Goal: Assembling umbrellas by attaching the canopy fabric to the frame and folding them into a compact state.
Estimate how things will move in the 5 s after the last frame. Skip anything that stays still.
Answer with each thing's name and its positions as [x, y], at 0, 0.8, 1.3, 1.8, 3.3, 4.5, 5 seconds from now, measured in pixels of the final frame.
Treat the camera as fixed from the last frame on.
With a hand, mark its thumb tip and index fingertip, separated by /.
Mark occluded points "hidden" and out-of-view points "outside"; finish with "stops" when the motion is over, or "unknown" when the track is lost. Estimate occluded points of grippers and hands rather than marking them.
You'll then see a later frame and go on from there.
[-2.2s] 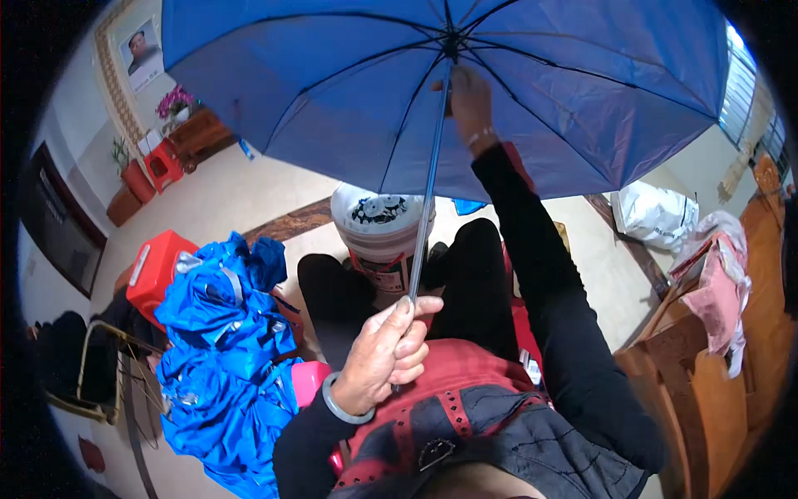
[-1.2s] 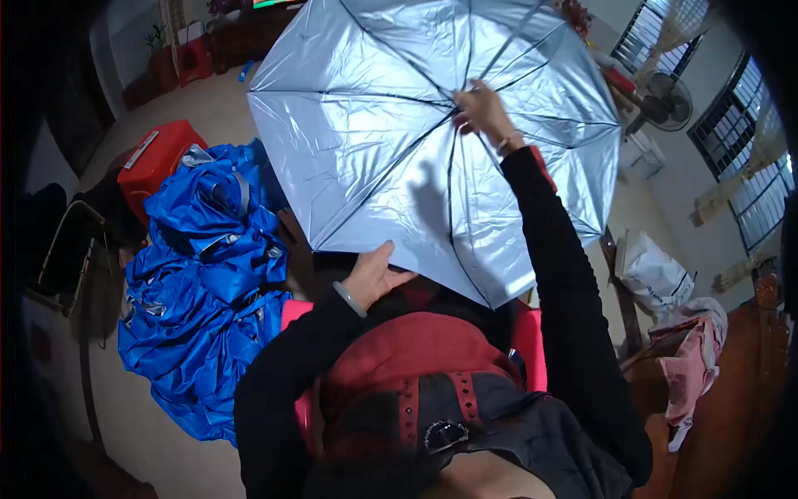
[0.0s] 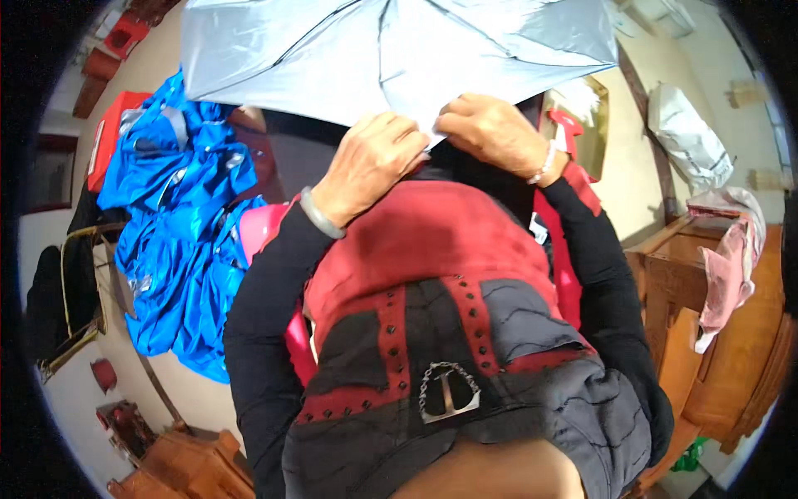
blue and silver umbrella: [397, 44] [387, 26] [374, 59] [372, 56] [372, 71] [370, 66] [385, 71]
left hand: [422, 157]/[422, 142] [358, 152]/[366, 123] [415, 118]/[420, 110] [412, 119]/[412, 111] [412, 126]/[413, 117] [370, 152]/[367, 143] [344, 155]/[340, 147]
right hand: [457, 133]/[450, 128] [522, 93]/[524, 94] [465, 118]/[459, 111] [471, 117]/[466, 109] [448, 127]/[441, 121] [406, 139]/[397, 131] [401, 144]/[390, 140]

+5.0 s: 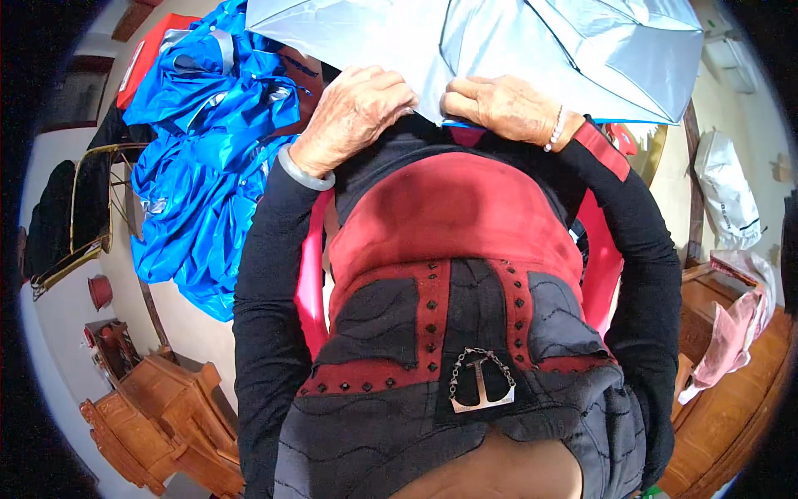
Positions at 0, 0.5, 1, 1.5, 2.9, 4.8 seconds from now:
blue and silver umbrella: [468, 35] [483, 37] [504, 6] outside [489, 12] outside
left hand: [405, 109]/[402, 100] [411, 111]/[413, 98] [380, 97]/[388, 89] [257, 46]/[263, 27] [397, 72]/[398, 64] [420, 92]/[425, 88]
right hand: [466, 113]/[456, 105] [483, 103]/[469, 93] [493, 100]/[503, 93] [584, 112]/[598, 106] [498, 122]/[501, 97] [528, 117]/[525, 107]

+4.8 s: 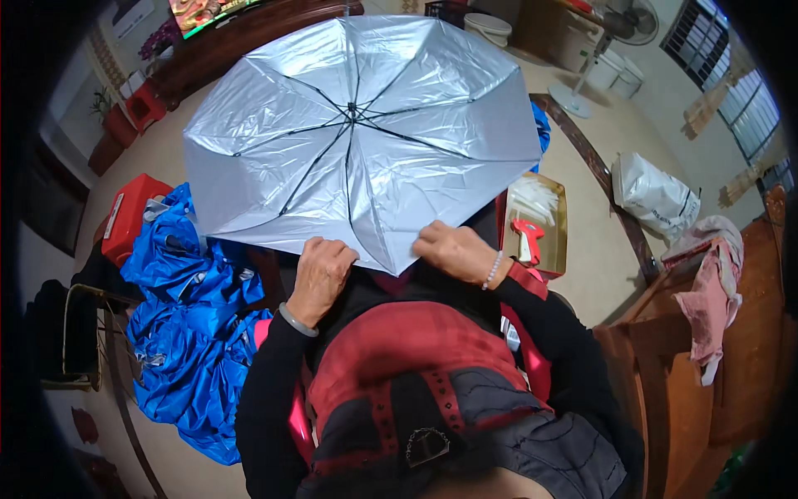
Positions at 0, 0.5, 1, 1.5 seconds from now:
blue and silver umbrella: [357, 131] [360, 124] [367, 126] [356, 114]
left hand: [348, 264]/[350, 260] [262, 240]/[263, 221] [370, 272]/[366, 257] [326, 253]/[322, 249]
right hand: [431, 256]/[427, 250] [477, 224]/[474, 219] [433, 250]/[431, 244] [510, 191]/[511, 189]

